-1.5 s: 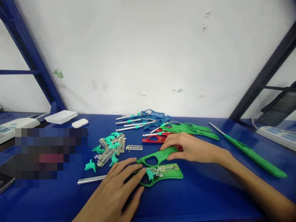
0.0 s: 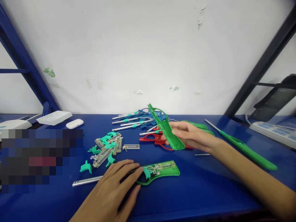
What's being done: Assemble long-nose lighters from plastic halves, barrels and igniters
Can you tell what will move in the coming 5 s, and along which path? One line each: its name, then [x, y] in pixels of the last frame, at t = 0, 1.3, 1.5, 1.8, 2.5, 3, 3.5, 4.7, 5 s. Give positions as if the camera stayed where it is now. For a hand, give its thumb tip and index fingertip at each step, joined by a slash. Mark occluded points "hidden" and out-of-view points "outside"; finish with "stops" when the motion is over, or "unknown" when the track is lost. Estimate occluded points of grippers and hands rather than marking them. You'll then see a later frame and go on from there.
green plastic cover half: [166, 129] [156, 161] [156, 164] [154, 167] [154, 170] [153, 171] [153, 172] stops
green lighter body with barrel and igniter: [154, 171] [154, 175] [154, 175] [153, 175] [154, 176] stops
left hand: [136, 184]/[145, 168] [121, 172]/[129, 159] [125, 172]/[132, 155] [128, 173]/[136, 162] [128, 173]/[137, 167] [128, 173]/[135, 169] [128, 174]/[134, 172] [137, 182]/[141, 171] [137, 182]/[138, 187]
right hand: [171, 132]/[160, 130] [167, 173]/[156, 158] [167, 177]/[156, 162] [166, 176]/[156, 165] [166, 179]/[157, 171] [164, 181]/[155, 170] [163, 183]/[155, 170] [162, 187]/[158, 171] [162, 187]/[159, 172]

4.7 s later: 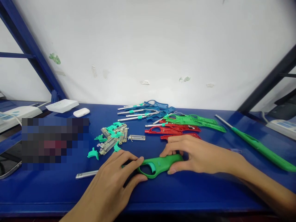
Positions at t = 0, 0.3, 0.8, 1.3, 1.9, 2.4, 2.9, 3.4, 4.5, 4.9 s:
green plastic cover half: [159, 164] [159, 165] [158, 165] [158, 165] [160, 165] [160, 165] [159, 165] [158, 154] [159, 165] [160, 165]
left hand: [143, 171]/[146, 161] [143, 172]/[144, 176] [129, 172]/[144, 176] [127, 172]/[145, 176] [142, 173]/[145, 174] [140, 174]/[146, 175] [137, 175]/[145, 175] [136, 168]/[140, 166] [137, 175]/[145, 172] [136, 176]/[146, 173]
right hand: [168, 178]/[163, 162] [168, 178]/[164, 163] [167, 179]/[165, 164] [167, 179]/[164, 164] [169, 138]/[175, 146] [185, 157]/[185, 150] [184, 155]/[188, 154] [183, 155]/[189, 154] [183, 154]/[189, 155] [181, 175]/[175, 158]

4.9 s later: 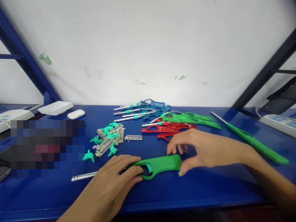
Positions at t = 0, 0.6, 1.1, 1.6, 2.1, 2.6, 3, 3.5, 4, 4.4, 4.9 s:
green plastic cover half: [156, 165] [155, 165] [157, 165] [160, 165] [160, 165] [159, 165] [159, 165] [158, 166] [159, 170] [162, 175] [162, 176]
green lighter body with barrel and igniter: [156, 169] [155, 169] [157, 168] [160, 168] [160, 169] [159, 169] [159, 168] [159, 168] [159, 167] [162, 172] [162, 172]
left hand: [133, 177]/[143, 173] [135, 176]/[145, 173] [119, 175]/[144, 171] [130, 170]/[141, 162] [131, 169]/[140, 163] [127, 168]/[141, 163] [125, 169]/[141, 163] [127, 173]/[143, 163] [126, 175]/[145, 165] [128, 177]/[146, 169] [134, 182]/[155, 169]
right hand: [177, 173]/[172, 156] [174, 173]/[166, 161] [176, 168]/[165, 152] [177, 168]/[169, 153] [177, 169]/[167, 154] [179, 167]/[167, 153] [178, 170]/[168, 153] [182, 168]/[172, 158] [182, 167]/[177, 162] [183, 165]/[175, 164] [184, 168]/[179, 167]

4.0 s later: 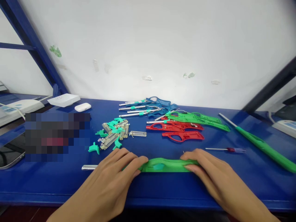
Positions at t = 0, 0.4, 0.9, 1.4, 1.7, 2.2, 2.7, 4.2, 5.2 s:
green plastic cover half: [163, 168] [165, 173] [166, 174] [166, 174] [165, 174] [160, 170] [159, 169] [166, 168] [165, 168]
green lighter body with barrel and igniter: [163, 164] [166, 169] [166, 170] [166, 171] [166, 171] [160, 167] [159, 166] [165, 166] [165, 166]
tiny silver screw: [184, 152] [184, 152] [184, 152] [184, 152] [184, 152] [184, 153] [187, 153] [183, 158] [185, 162]
left hand: [130, 169]/[149, 162] [132, 171]/[150, 165] [137, 177]/[159, 166] [127, 180]/[160, 171] [130, 181]/[159, 169] [129, 177]/[151, 167] [134, 173]/[151, 166] [166, 174]/[179, 166] [166, 175]/[179, 166]
right hand: [187, 167]/[181, 161] [188, 164]/[179, 163] [189, 168]/[183, 166] [188, 169]/[180, 171] [194, 164]/[186, 165] [189, 154]/[182, 151] [193, 152]/[190, 157] [193, 158]/[186, 161] [197, 163]/[187, 163]

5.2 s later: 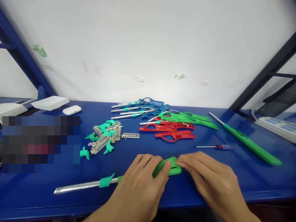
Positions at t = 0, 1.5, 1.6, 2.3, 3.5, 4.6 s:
red and purple handled screwdriver: [219, 147] [218, 147] [213, 146] [213, 151] [200, 139] [197, 137]
right hand: [188, 162]/[179, 163] [222, 149]/[219, 142] [218, 152]/[213, 146] [217, 142]/[224, 129] [203, 129]/[204, 117] [199, 129]/[198, 118]

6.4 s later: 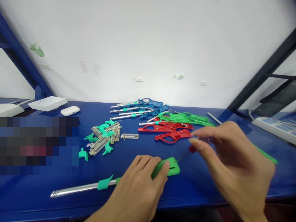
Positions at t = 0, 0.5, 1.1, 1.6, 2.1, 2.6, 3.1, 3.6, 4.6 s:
red and purple handled screwdriver: [193, 148] [193, 149] [193, 150] [191, 152] [188, 147] [190, 155] [192, 156] [189, 154] [213, 143]
right hand: [195, 139]/[193, 135] [201, 140]/[192, 131] [202, 140]/[198, 135] [193, 148]/[194, 144] [194, 149]/[192, 130] [182, 153]/[192, 148] [199, 150]/[193, 145] [200, 147]/[189, 144] [215, 139]/[231, 143]

